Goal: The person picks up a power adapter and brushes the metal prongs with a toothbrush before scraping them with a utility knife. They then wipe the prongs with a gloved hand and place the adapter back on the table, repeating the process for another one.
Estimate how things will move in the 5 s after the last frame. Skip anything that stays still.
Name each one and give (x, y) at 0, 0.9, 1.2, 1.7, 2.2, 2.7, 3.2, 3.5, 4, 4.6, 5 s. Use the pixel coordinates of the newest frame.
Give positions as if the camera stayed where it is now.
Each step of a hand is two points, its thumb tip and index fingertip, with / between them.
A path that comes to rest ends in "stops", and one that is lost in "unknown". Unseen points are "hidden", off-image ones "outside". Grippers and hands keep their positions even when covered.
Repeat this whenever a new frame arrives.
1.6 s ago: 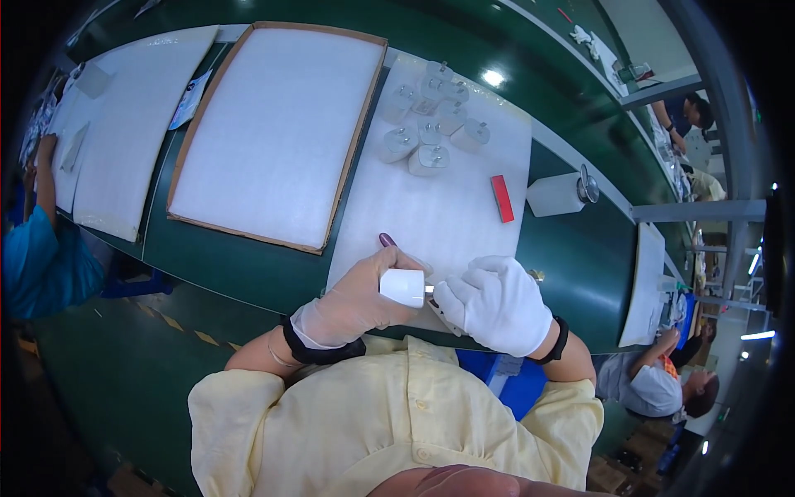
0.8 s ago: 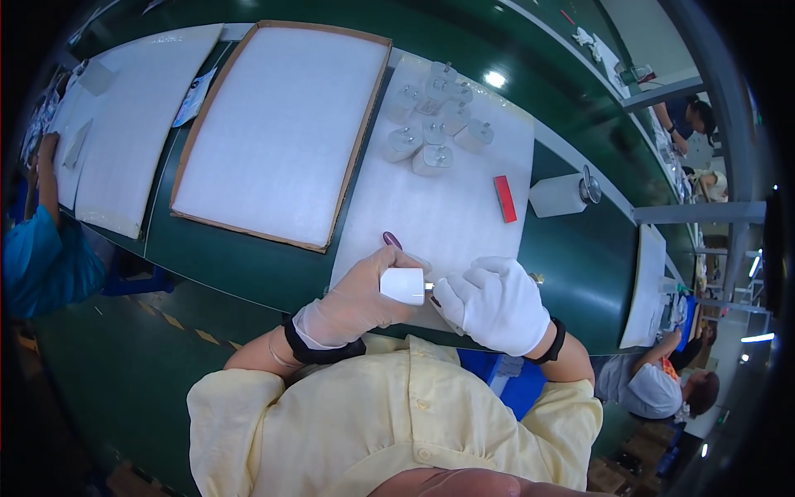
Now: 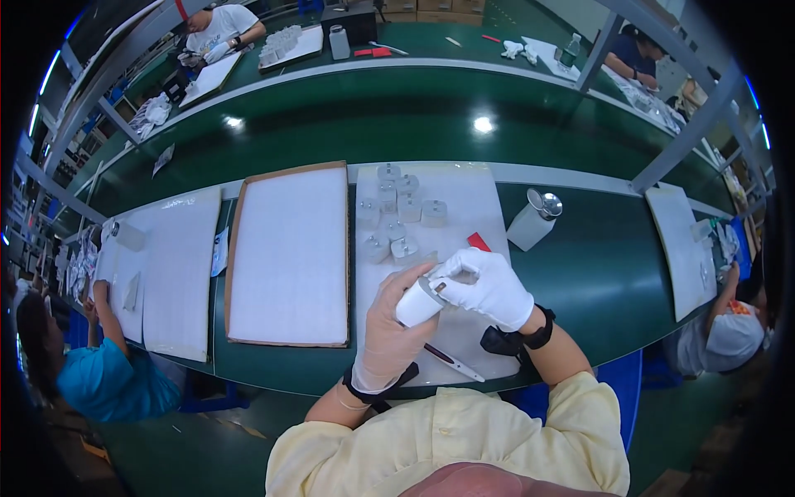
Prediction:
white power adapter: (420, 302) (411, 289) (412, 289) (413, 292) (413, 292) (408, 310) (382, 358) (383, 362) (395, 369) (397, 349) (397, 350)
maroon and white toothbrush: (437, 354) (437, 354) (437, 354) (437, 354) (437, 354) (437, 354) (431, 345) (442, 340) (437, 335) (457, 343) (455, 339)
left hand: (438, 308)/(426, 261) (436, 299)/(420, 260) (437, 300)/(423, 263) (419, 291)/(419, 262) (411, 288)/(417, 261) (403, 307)/(404, 279) (403, 370)/(399, 335) (404, 374)/(402, 340) (418, 375)/(410, 349) (416, 362)/(415, 335) (416, 363)/(416, 332)
right hand: (436, 283)/(435, 278) (438, 276)/(428, 271) (437, 276)/(428, 274) (435, 273)/(424, 272) (433, 273)/(423, 270) (435, 289)/(427, 284) (442, 357)/(440, 340) (450, 351)/(447, 333) (448, 351)/(443, 326) (463, 356)/(455, 334) (459, 346)/(453, 323)

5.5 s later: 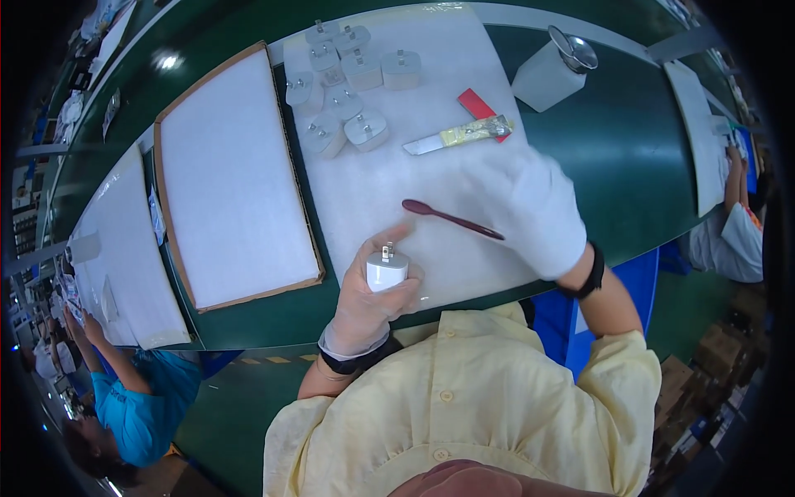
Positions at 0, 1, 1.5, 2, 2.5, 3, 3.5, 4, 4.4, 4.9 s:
white power adapter: (386, 270) (391, 276) (419, 289) (439, 303) (443, 305) stops
utility knife with taped handle: (460, 134) (450, 270) (481, 273) (496, 290) (495, 294) stops
left hand: (418, 284)/(408, 233) (421, 290)/(414, 250) (436, 304)/(428, 269) (447, 316)/(450, 275) (454, 321)/(450, 281) (450, 321)/(448, 283) stops
right hand: (479, 200)/(472, 166) (449, 274)/(446, 263) (472, 287)/(465, 277) (492, 291)/(489, 276) (487, 294)/(488, 281) (487, 293)/(501, 286) (485, 298)/(496, 290) (481, 293)/(507, 287) (488, 296)/(496, 286) (484, 290)/(505, 287)

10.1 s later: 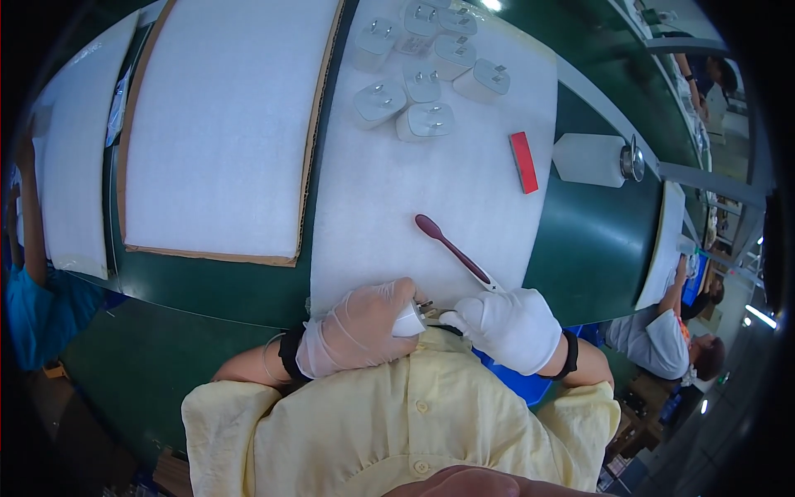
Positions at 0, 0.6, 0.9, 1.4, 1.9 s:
white power adapter: (409, 321) (408, 318) (409, 318) (408, 318) (394, 308)
right hand: (451, 320)/(478, 320) (449, 319)/(477, 317) (451, 320)/(477, 315) (450, 318)/(471, 314) (452, 308)/(459, 305)

